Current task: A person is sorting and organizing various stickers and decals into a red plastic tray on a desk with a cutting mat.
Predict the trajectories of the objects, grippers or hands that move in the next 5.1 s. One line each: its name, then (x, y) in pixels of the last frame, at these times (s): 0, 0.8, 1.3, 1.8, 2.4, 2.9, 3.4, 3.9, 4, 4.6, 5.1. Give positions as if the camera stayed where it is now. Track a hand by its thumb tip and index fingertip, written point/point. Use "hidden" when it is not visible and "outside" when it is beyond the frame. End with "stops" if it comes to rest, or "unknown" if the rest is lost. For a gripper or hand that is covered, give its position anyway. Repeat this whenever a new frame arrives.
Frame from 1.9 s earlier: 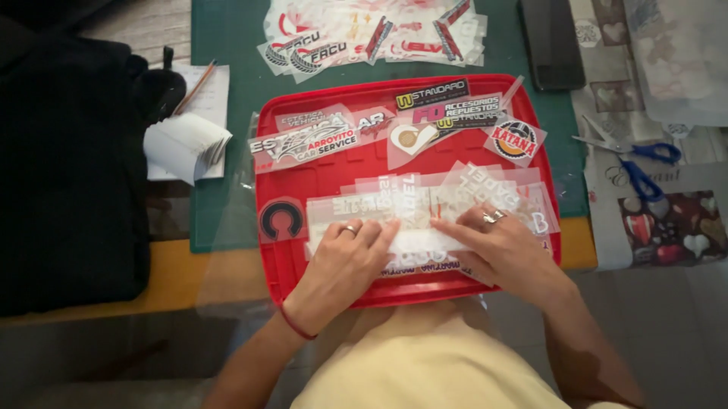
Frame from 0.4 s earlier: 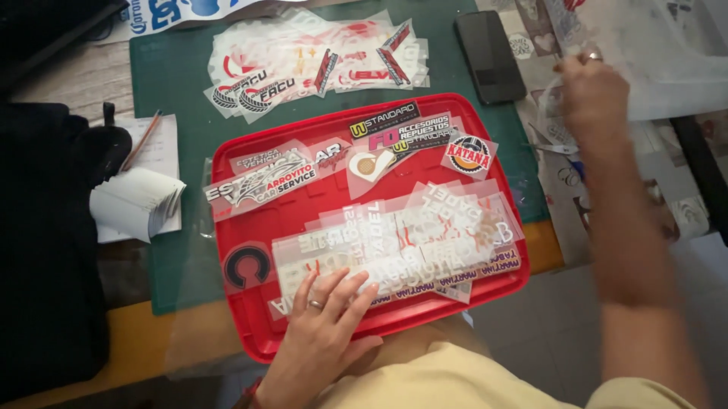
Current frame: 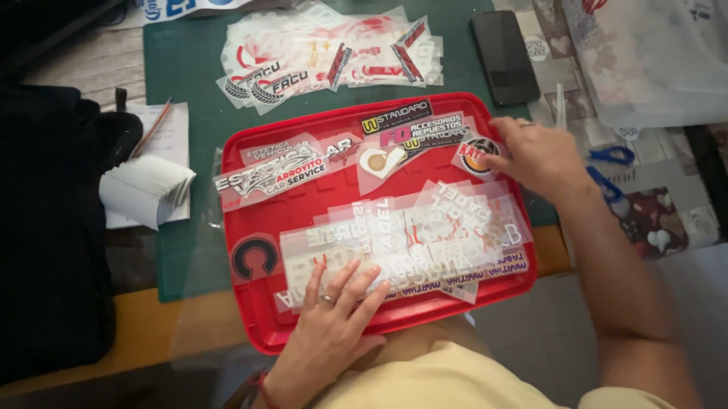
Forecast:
round Katana sticker: (479, 156) (475, 158) (458, 163) stops
Arroyito Car Service sticker: (290, 174) (290, 174) (288, 170) (289, 172) (296, 192) (298, 202) stops
left hand: (385, 337)/(385, 287) (387, 333)/(380, 285) (313, 224)/(283, 177) (277, 210)/(276, 174) (274, 220)/(277, 201) (279, 225)/(280, 218) (278, 229)/(275, 215) (278, 238)/(275, 220) (275, 237)/(270, 219) (238, 184)/(213, 152) (236, 177)/(218, 153)
right hand: (481, 158)/(496, 126) (498, 148)/(497, 144) (470, 169)/(473, 148) (465, 169)/(471, 147) (476, 172)/(479, 151) (481, 173)/(480, 152) (486, 70)/(530, 54) (477, 60)/(532, 26) (477, 60)/(535, 24) (495, 70)/(520, 30) (552, 47)/(560, 20)

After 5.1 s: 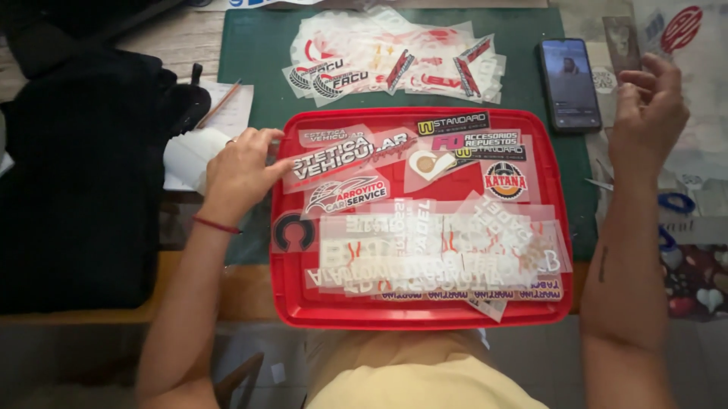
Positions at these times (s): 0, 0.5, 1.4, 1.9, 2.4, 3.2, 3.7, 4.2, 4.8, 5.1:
large Estetica Vehicular sticker: (344, 153) (340, 146) (315, 128) (315, 145) (325, 156) stops
white and gold padel racket sticker: (430, 165) (430, 165) (430, 165) (430, 165) (430, 165) (430, 165) (430, 165) (428, 170) (431, 180) (432, 180)
left hand: (292, 162)/(279, 137) (284, 157)/(276, 141) (253, 125)/(257, 122) (247, 142)/(260, 138) (262, 158)/(262, 147) (269, 154)/(267, 141) (406, 199)/(408, 175) (429, 221)/(434, 190) (412, 185)/(416, 172) (424, 200)/(415, 165)
right hand: (630, 82)/(644, 55) (581, 95)/(583, 79) (561, 100)/(558, 89) (561, 100)/(559, 89) (557, 101)/(557, 91) (559, 103)/(556, 94) (500, 155)/(506, 128) (497, 165)/(499, 139) (500, 165)/(504, 142) (503, 166)/(500, 136)

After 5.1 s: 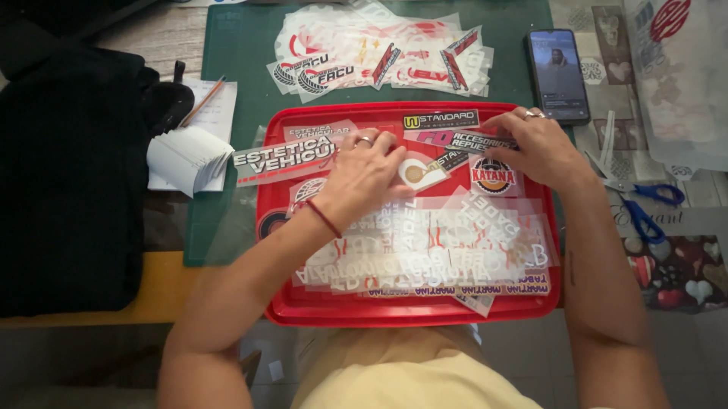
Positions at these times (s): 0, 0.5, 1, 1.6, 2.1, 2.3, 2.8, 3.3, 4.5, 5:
large Estetica Vehicular sticker: (300, 153) (300, 153) (300, 153) (300, 153) (300, 153) (300, 153) (300, 153) (300, 153) (313, 149) (307, 137)
white and gold padel racket sticker: (419, 174) (425, 154) (420, 288) stops
pink FD Accesorios Repuestos sticker: (462, 141) (465, 141) (461, 146) (476, 152) stops
black and yellow WStandard sticker: hidden hidden hidden (489, 150) (482, 140) (476, 142) (474, 141) (480, 138) stops
left hand: (411, 194)/(401, 159) (415, 180)/(416, 149) (397, 255)/(401, 221) (401, 246)/(403, 221) (403, 250)/(406, 226) (403, 251)/(405, 227) (389, 261)/(396, 233) (277, 278)/(280, 269) (247, 169)/(225, 134) (238, 161)/(241, 154)
right hand: (490, 158)/(487, 128) (490, 158)/(487, 129) (492, 155)/(493, 142) (501, 145)/(488, 141) (505, 144)/(496, 138) (502, 147)/(493, 137) (504, 141)/(494, 130) (501, 135)/(497, 131) (499, 134)/(503, 118) (500, 133)/(503, 116)

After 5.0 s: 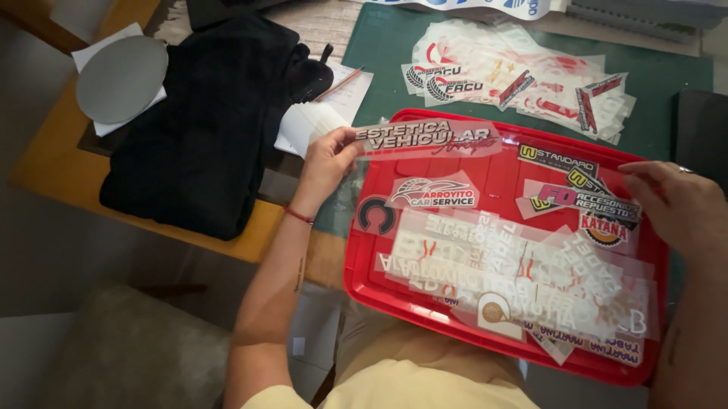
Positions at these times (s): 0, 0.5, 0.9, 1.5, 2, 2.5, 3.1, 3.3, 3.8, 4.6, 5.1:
large Estetica Vehicular sticker: (423, 139) (424, 146) (423, 152) (424, 153) (423, 154) (425, 153) (423, 154) (423, 155) (422, 153) (425, 160) (425, 160)
left hand: (363, 143)/(365, 138) (360, 139)/(364, 138) (363, 143)/(367, 129) (362, 137)/(357, 125) (372, 150)/(367, 129) (376, 152)/(371, 131) (380, 156)/(375, 133) (380, 156)/(375, 133) (381, 157)/(376, 133) (442, 93)/(449, 86) (469, 74)/(478, 72)
right hand: (623, 183)/(630, 167) (625, 184)/(630, 167) (625, 175)/(625, 158) (547, 75)/(542, 64) (501, 102)/(511, 52) (527, 87)/(522, 69) (545, 112)/(555, 91) (544, 109)/(554, 94) (572, 92)/(571, 82) (529, 87)/(530, 70) (503, 92)/(514, 68)

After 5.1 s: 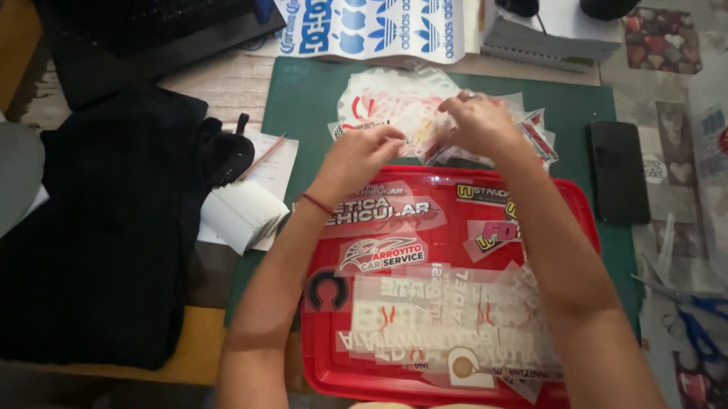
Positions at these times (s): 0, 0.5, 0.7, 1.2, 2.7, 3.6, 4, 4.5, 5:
pink FD Accesorios Repuestos sticker: (505, 232) (505, 232) (505, 232) (505, 232) (525, 227) (525, 227) (525, 226) (525, 226) (530, 224)
red and black Escapes sticker: (439, 145) (443, 140) (438, 144) (446, 136) (428, 136) stops
left hand: (398, 142)/(407, 136) (406, 139)/(408, 143) (363, 102)/(376, 101) (396, 119)/(404, 120) (411, 131)/(425, 121) (401, 132)/(422, 119) stops
right hand: (435, 140)/(441, 112) (451, 151)/(450, 125) (451, 150)/(450, 131) (460, 143)/(463, 138) (549, 251)/(550, 224) (570, 240)/(564, 223) (558, 254)/(565, 226) (566, 240)/(570, 231) (569, 230)/(575, 214)

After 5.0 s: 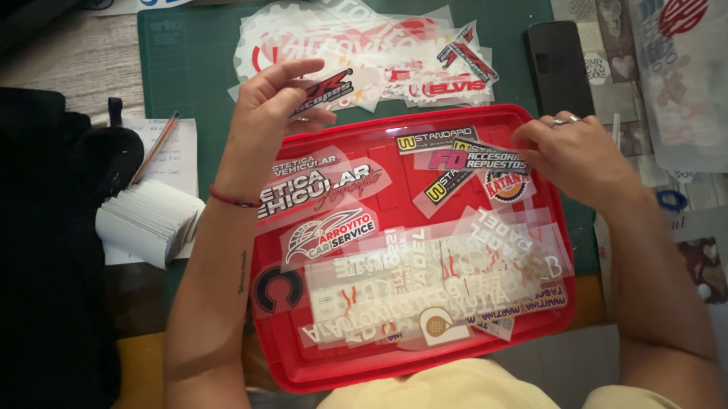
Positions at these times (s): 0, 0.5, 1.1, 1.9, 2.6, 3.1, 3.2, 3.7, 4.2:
pink FD Accesorios Repuestos sticker: (477, 161) (455, 163) (455, 163) (467, 165) (466, 168) (479, 177) stops
black and yellow WStandard sticker: (473, 149) hidden hidden (472, 152) (466, 153) (470, 166) stops
red and black Escapes sticker: (324, 92) (324, 94) (325, 95) (324, 95) (299, 80) (287, 75) (282, 73) (268, 69) (273, 72)
left hand: (300, 90)/(323, 67) (300, 95)/(324, 69) (300, 95)/(324, 69) (300, 95)/(324, 70) (272, 83)/(294, 54) (256, 81)/(279, 45) (252, 81)/(274, 42) (237, 76)/(258, 38) (241, 79)/(263, 41)
right hand: (515, 161)/(519, 141) (453, 148)/(459, 124) (455, 150)/(456, 124) (474, 132)/(478, 120) (461, 129)/(464, 119) (361, 196)/(352, 151) (354, 199)/(346, 155) (355, 189)/(355, 175) (366, 172)/(354, 155)

